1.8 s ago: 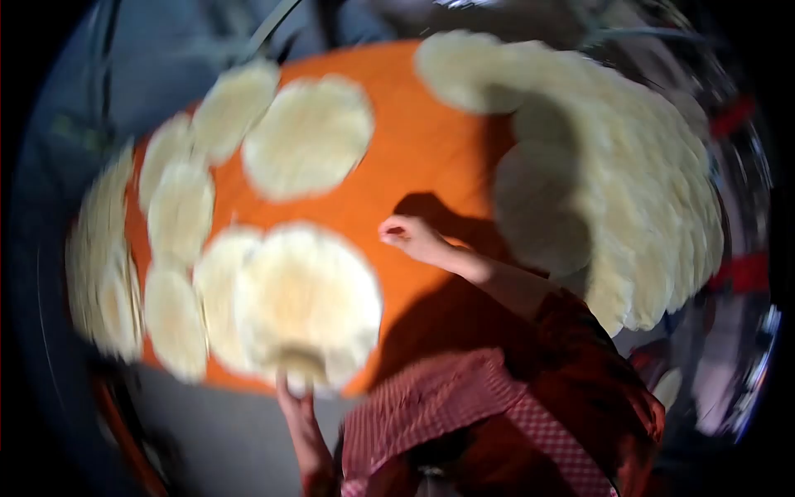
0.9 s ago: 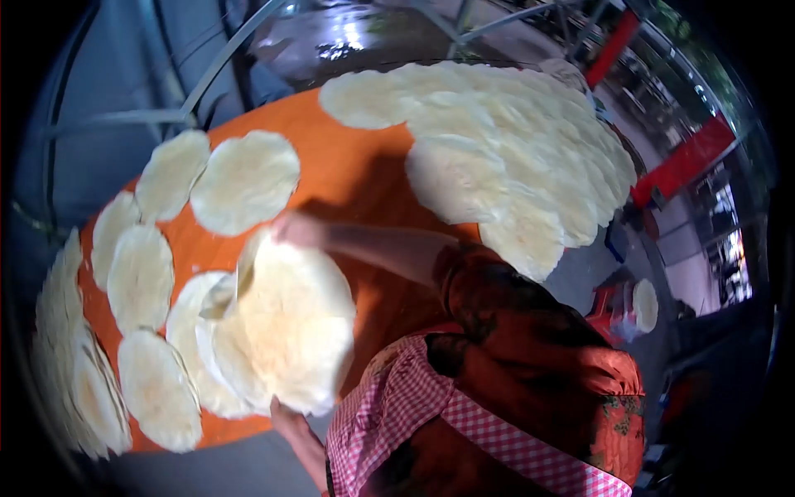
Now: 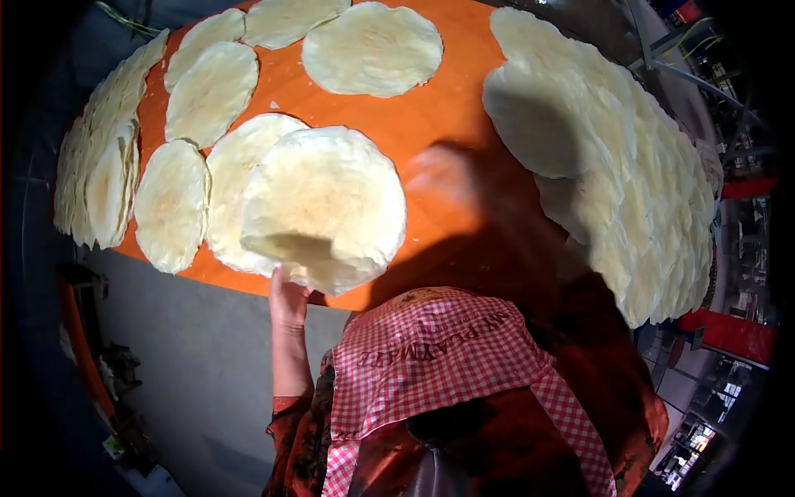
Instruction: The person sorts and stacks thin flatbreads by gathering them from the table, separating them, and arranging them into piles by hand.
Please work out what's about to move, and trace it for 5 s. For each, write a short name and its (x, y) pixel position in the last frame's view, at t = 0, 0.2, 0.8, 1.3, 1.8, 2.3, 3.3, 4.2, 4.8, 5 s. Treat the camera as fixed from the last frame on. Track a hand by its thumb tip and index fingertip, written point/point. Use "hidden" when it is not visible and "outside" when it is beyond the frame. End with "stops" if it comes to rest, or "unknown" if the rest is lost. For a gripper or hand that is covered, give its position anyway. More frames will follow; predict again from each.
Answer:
thin pale round flatbread: (323, 207) (335, 194) (346, 188) (341, 188) (336, 191) (327, 195) (428, 165) (579, 270) stops
thin pale round flatbread: hidden hidden hidden hidden hidden hidden (315, 237) (327, 246) (540, 169) (551, 179)
left hand: (279, 266)/(291, 255) (293, 264)/(293, 254) (311, 282)/(295, 257) (317, 274)/(304, 253) (310, 277)/(305, 257) (314, 276)/(308, 258) (273, 292)/(285, 283) (283, 287)/(285, 274) (293, 269)/(289, 266) (331, 272)/(325, 267)
right hand: (455, 153)/(456, 136) (307, 271)/(308, 265) (302, 277)/(302, 254) (343, 277)/(331, 257) (338, 250)/(337, 241) (335, 270)/(329, 258) (516, 195)/(525, 176) (342, 333)/(344, 290) (595, 220)/(608, 215) (522, 159)/(524, 158)

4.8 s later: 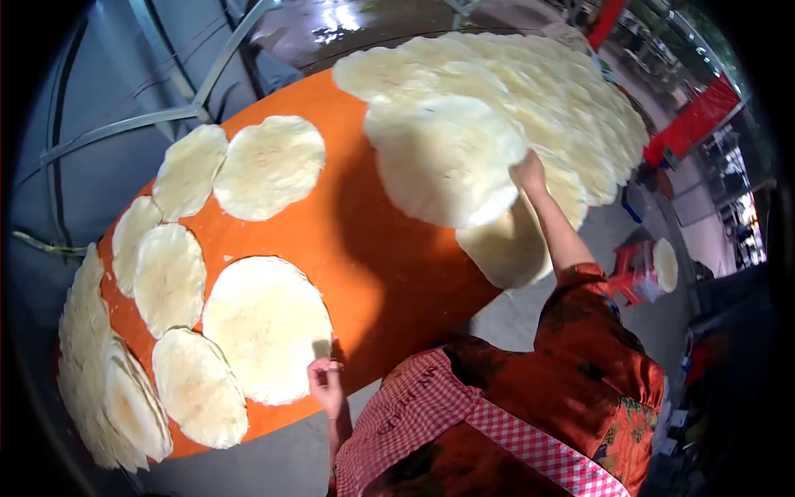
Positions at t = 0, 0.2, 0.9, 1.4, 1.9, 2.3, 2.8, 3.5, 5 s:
thin pale round flatbread: (270, 166) (270, 166) (193, 141) (260, 326) (241, 360) (235, 369) (227, 375) (228, 369) (330, 72)
left hand: (333, 364)/(329, 364) (362, 349)/(355, 349) (304, 342)/(311, 334) (227, 387)/(241, 357) (249, 406)/(230, 394) (222, 410)/(229, 386) (226, 399)/(233, 380) (246, 399)/(247, 385) (247, 391)/(234, 384)
right hand: (510, 159)/(516, 148) (429, 165)/(430, 162) (183, 160)/(174, 156) (279, 385)/(262, 366) (261, 419)/(241, 391) (251, 413)/(241, 392) (241, 410)/(235, 396) (252, 410)/(244, 399) (285, 260)/(265, 237)

